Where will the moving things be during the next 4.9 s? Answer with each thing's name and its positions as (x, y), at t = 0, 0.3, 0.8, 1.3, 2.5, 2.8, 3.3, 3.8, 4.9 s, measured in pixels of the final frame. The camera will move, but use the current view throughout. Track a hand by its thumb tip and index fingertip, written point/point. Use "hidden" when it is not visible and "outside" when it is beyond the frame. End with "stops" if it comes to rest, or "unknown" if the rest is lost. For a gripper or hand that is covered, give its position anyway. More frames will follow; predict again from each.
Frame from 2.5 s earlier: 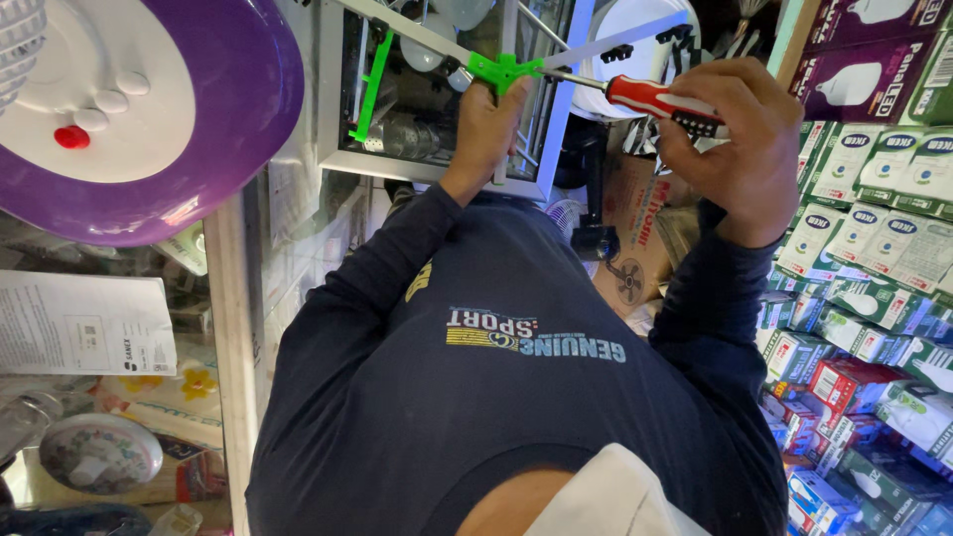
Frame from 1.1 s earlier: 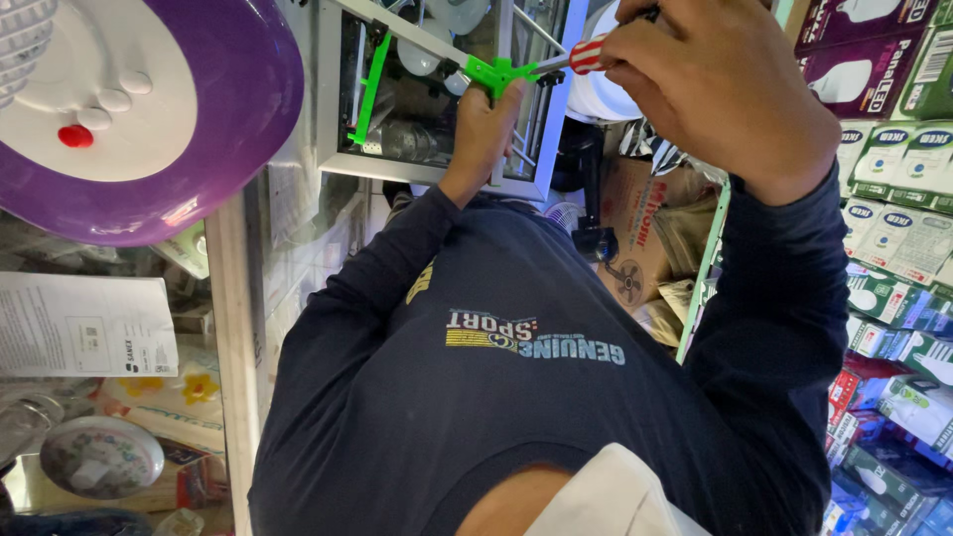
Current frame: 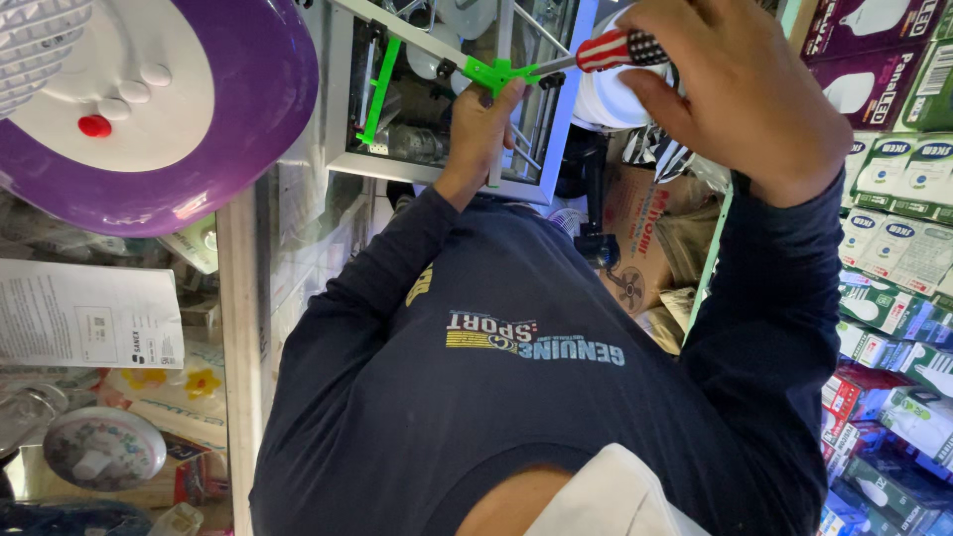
right hand: (634, 66)/(636, 29) (627, 66)/(631, 41) (628, 60)/(653, 30) (640, 56)/(660, 22) (625, 68)/(645, 28) (629, 64)/(642, 32) (624, 61)/(642, 22) (628, 65)/(641, 25) (610, 53)/(634, 9)

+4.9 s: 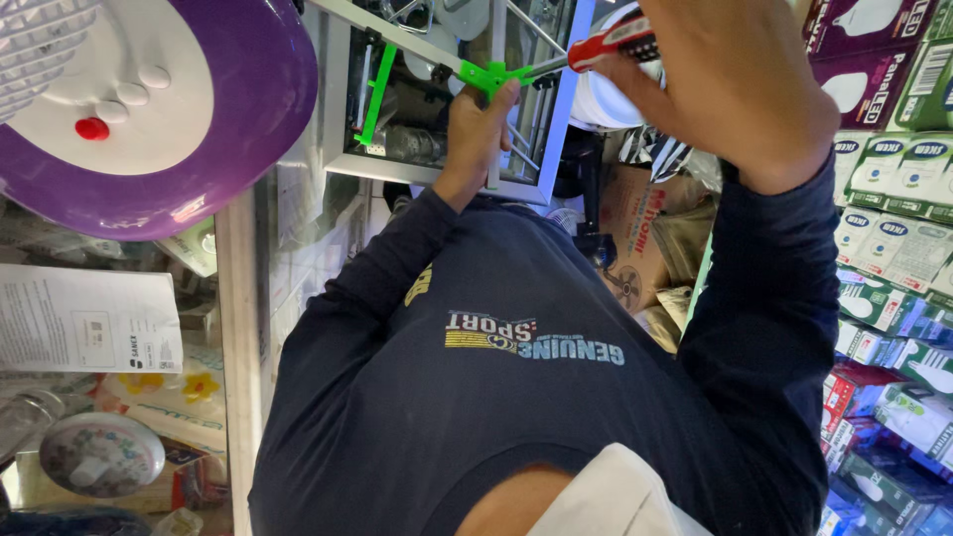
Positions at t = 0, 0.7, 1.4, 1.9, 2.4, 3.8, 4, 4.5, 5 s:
stars-and-stripes screwdriver: (593, 51) (590, 51) (591, 55) (713, 88) (566, 118) hidden hidden hidden hidden
left hand: (509, 85)/(511, 84) (509, 83)/(512, 87) (506, 83)/(511, 87) (508, 81)/(511, 91) (499, 85)/(504, 102) (486, 86)/(503, 83) (503, 92)/(509, 79) (501, 84)/(515, 86) (497, 84)/(508, 79)
right hand: (605, 54)/(628, 11) (628, 61)/(637, 13) (622, 52)/(645, 29) (775, 72)/(786, 68) (593, 125)/(598, 117) (515, 101)/(512, 72) stops

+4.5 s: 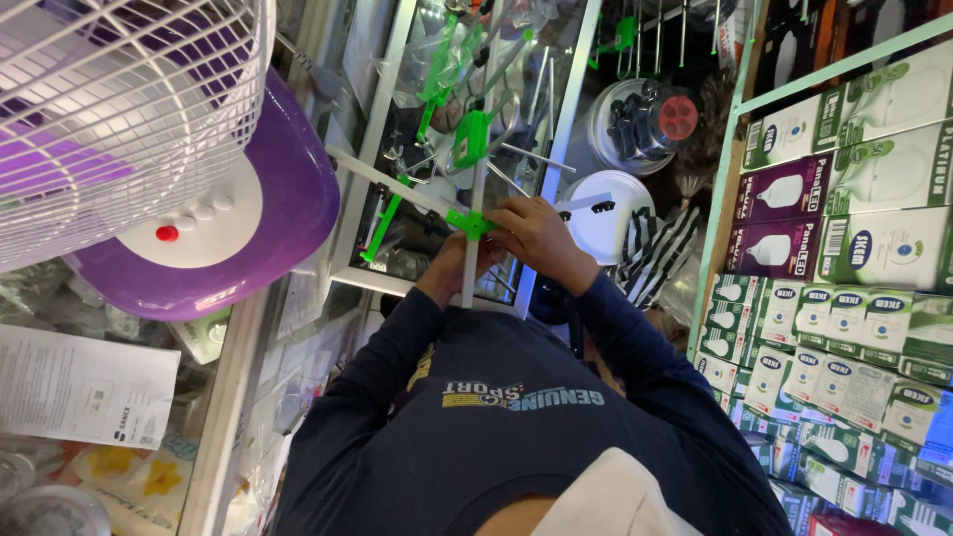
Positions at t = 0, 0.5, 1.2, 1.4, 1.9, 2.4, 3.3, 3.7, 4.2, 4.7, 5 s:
stars-and-stripes screwdriver: hidden hidden hidden hidden hidden hidden (522, 239) (610, 249) (565, 223) stops
left hand: (484, 224)/(495, 226) (483, 225)/(491, 222) (482, 221)/(493, 222) (481, 219)/(493, 221) (455, 225)/(488, 233) (470, 227)/(484, 228) (468, 223)/(480, 226) stops
right hand: (492, 235)/(487, 215) (492, 235)/(486, 216) (490, 235)/(485, 216) (490, 233)/(484, 215) (489, 229)/(485, 208) (485, 230)/(483, 206) (534, 252)/(539, 237) (663, 263)/(660, 260) (609, 226)/(611, 218) (611, 224)/(610, 217) (603, 219)/(603, 211)

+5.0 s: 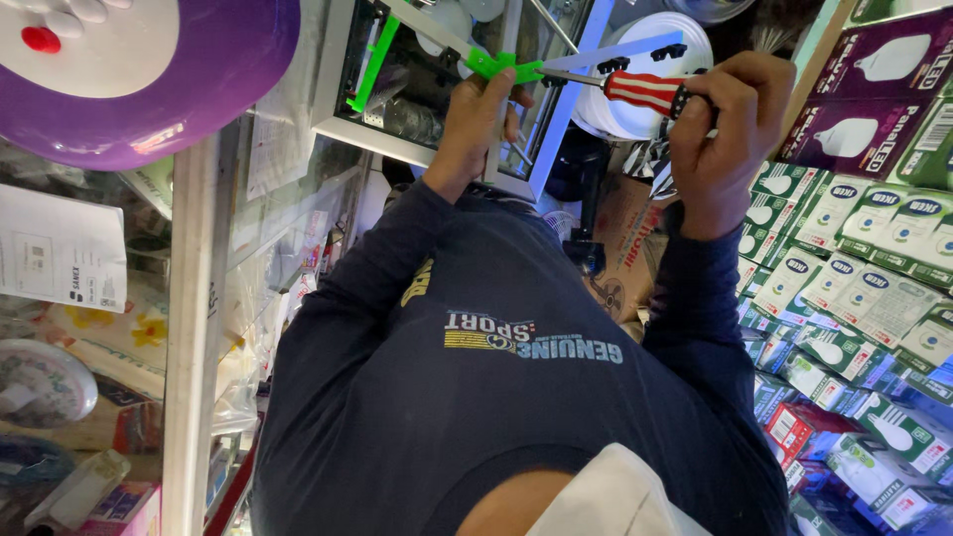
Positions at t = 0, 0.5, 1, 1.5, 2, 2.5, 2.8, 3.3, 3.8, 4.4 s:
stars-and-stripes screwdriver: (634, 89) (612, 68) (644, 74) (645, 63) (643, 67) (636, 71) (635, 69) (637, 76) stops
left hand: (507, 72)/(520, 82) (509, 73)/(520, 83) (515, 68)/(527, 82) (516, 70)/(527, 90) (516, 77)/(523, 91) (514, 82)/(520, 89) (511, 82)/(515, 86) (510, 83)/(512, 100) stops
right hand: (698, 91)/(701, 79) (645, 76)/(674, 47) (682, 83)/(703, 59) (660, 74)/(704, 30) (673, 90)/(696, 42) (672, 68)/(697, 39) (665, 83)/(689, 55) (668, 75)/(693, 58) (667, 86)/(689, 57) (672, 90)/(691, 59)

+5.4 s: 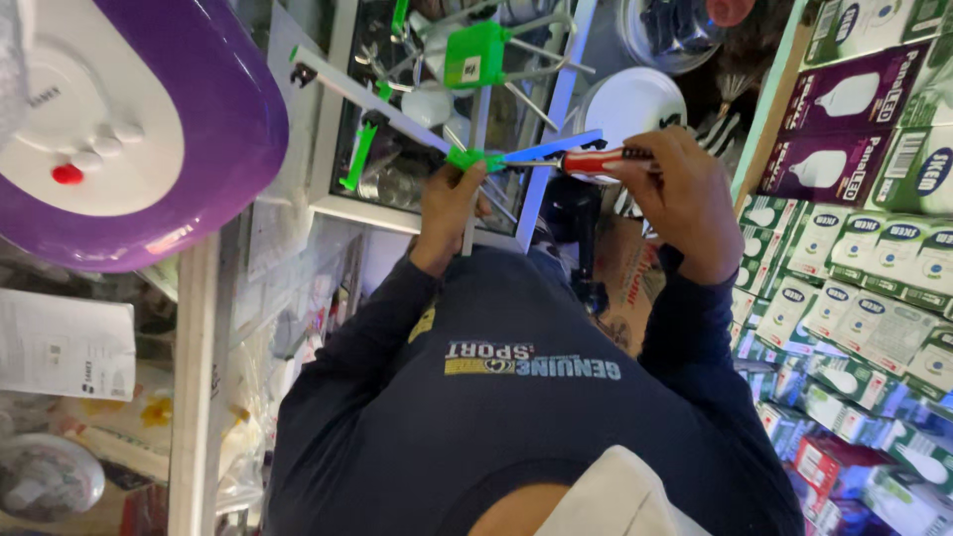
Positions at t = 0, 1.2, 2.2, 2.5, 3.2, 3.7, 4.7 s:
stars-and-stripes screwdriver: (585, 161) (578, 171) (579, 170) (572, 174) stops
right hand: (618, 171)/(633, 147) (612, 173)/(626, 152) (612, 184)/(631, 162) (610, 195)/(624, 165) (620, 171)/(626, 161) (601, 186)/(622, 156) (611, 200)/(623, 163)

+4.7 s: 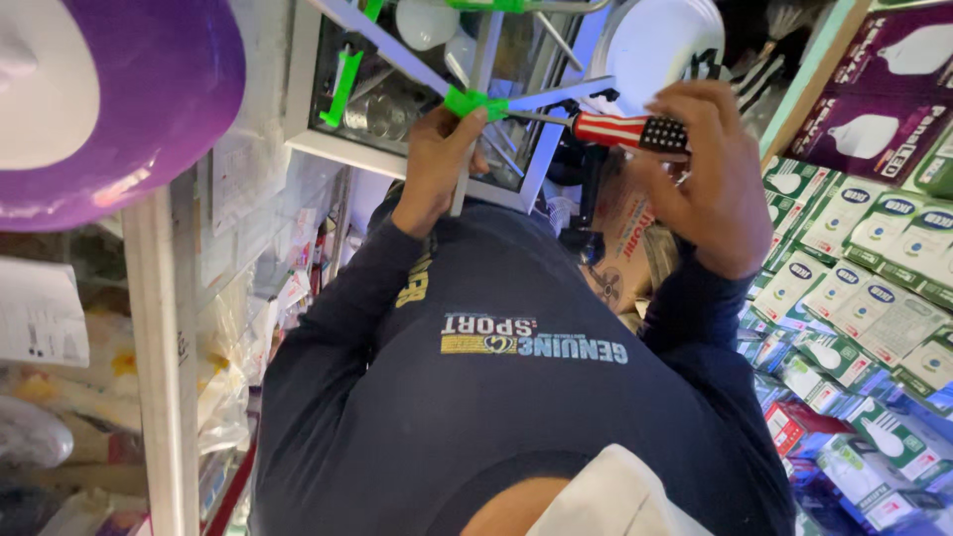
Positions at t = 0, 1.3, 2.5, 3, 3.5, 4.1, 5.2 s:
stars-and-stripes screwdriver: (602, 130) (601, 127) (625, 100) (609, 114) (602, 112) (600, 96) (588, 125)
silver and green TV antenna: (481, 77) (472, 75) (452, 61) (450, 65) (456, 68) stops
left hand: (480, 111)/(484, 119) (471, 106)/(476, 111) (452, 97)/(450, 100) (451, 99)/(453, 102) (455, 104)/(457, 103) stops
right hand: (642, 160)/(663, 114) (633, 150)/(659, 124) (644, 106)/(680, 70) (634, 110)/(674, 97) (621, 135)/(650, 93) (625, 92)/(652, 70) (605, 161)/(620, 123)

